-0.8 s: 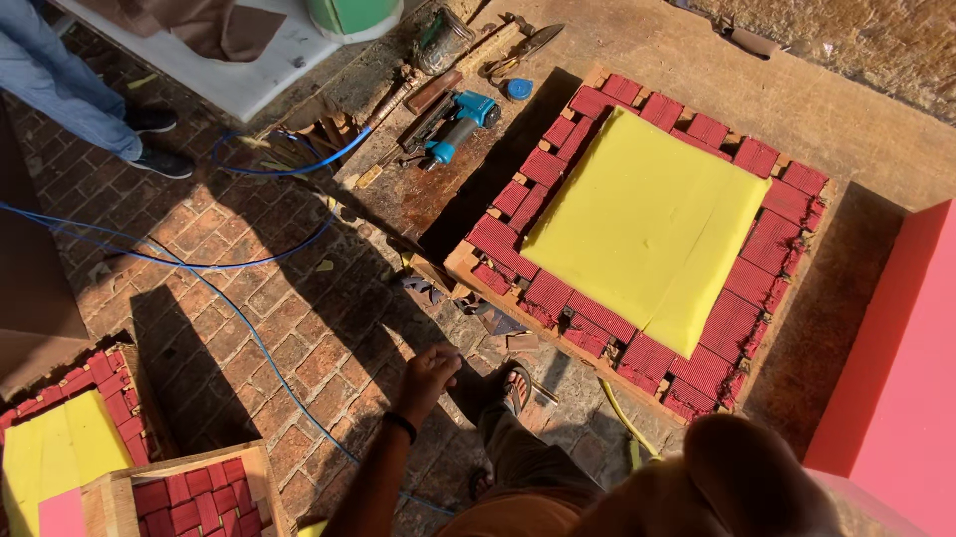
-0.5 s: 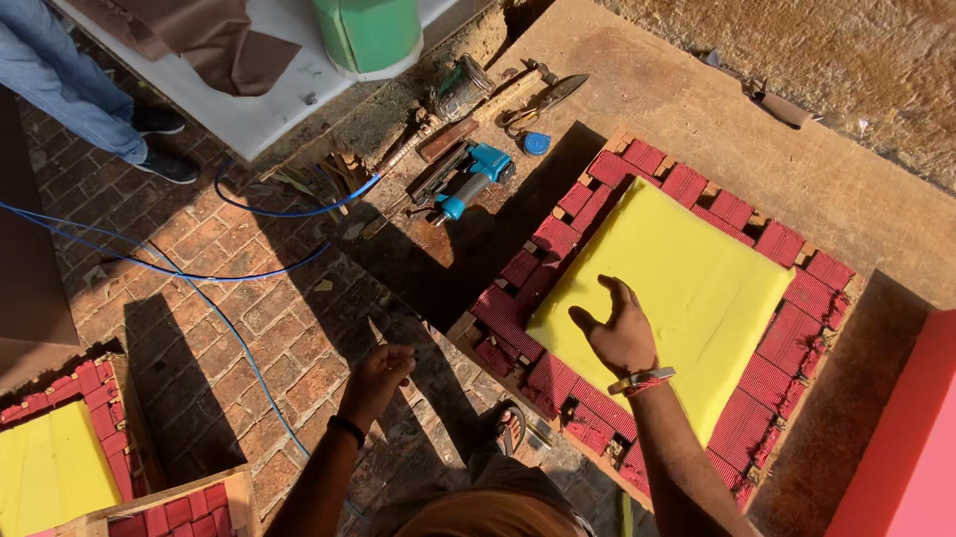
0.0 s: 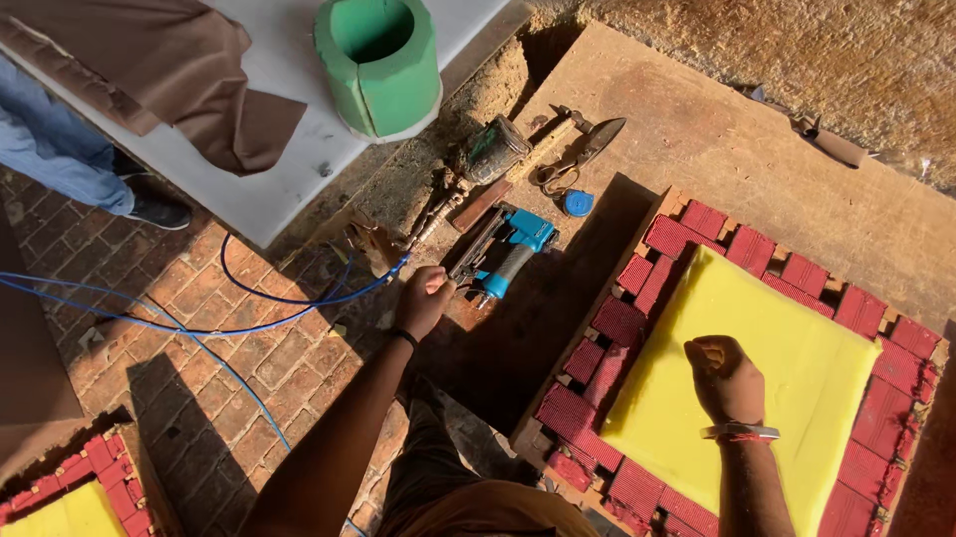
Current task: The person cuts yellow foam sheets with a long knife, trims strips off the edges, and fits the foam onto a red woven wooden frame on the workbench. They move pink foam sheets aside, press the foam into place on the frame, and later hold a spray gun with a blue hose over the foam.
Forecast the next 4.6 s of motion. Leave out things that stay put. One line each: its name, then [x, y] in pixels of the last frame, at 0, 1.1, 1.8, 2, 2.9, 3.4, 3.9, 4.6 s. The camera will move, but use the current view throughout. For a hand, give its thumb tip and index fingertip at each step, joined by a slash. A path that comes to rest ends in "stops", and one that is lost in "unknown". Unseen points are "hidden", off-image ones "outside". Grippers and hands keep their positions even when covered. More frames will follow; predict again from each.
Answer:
glue-crusted metal spray gun: [476, 166] [537, 196] [899, 345] [786, 311] [829, 278] [860, 252] [912, 288] outside
blue air hose: [306, 303] [270, 349] [489, 422] [501, 390] [508, 368] [514, 361] [527, 369] [563, 398]
left hand: [454, 283]/[443, 270] [492, 304]/[484, 276] [481, 432]/[472, 426] [494, 398]/[481, 387] [505, 367]/[496, 356] [510, 361]/[502, 351] [526, 366]/[518, 359] [568, 399]/[559, 390]
right hand: [685, 345]/[699, 344] [463, 274]/[529, 259] [791, 393]/[796, 372] [716, 368]/[718, 357] [738, 323]/[750, 314] [768, 296]/[773, 294] [802, 324]/[807, 324] [863, 360]/[879, 355]

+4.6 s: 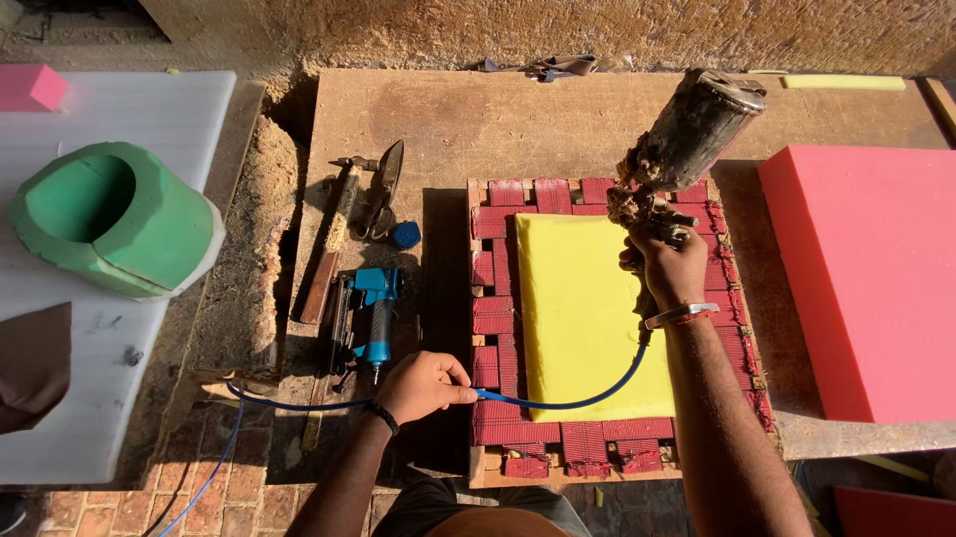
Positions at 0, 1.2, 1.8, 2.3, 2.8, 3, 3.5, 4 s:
glue-crusted metal spray gun: [680, 161] [777, 159] [820, 168] [846, 171] [863, 191] [876, 191] [878, 233] [876, 255]
blue air hose: [476, 394] [574, 396] [602, 397] [619, 392] [631, 398] [631, 400] [644, 428] [648, 463]
left hand: [472, 395]/[463, 393] [573, 400]/[557, 393] [601, 402]/[584, 394] [619, 398]/[602, 391] [631, 404]/[613, 396] [632, 406]/[614, 398] [643, 432]/[624, 417] [648, 474]/[630, 458]
right hand: [640, 228]/[647, 217] [730, 226]/[748, 198] [767, 232]/[774, 220] [786, 238]/[804, 214] [800, 252]/[811, 241] [809, 257]/[821, 242] [822, 291]/[834, 270] [815, 317]/[822, 301]

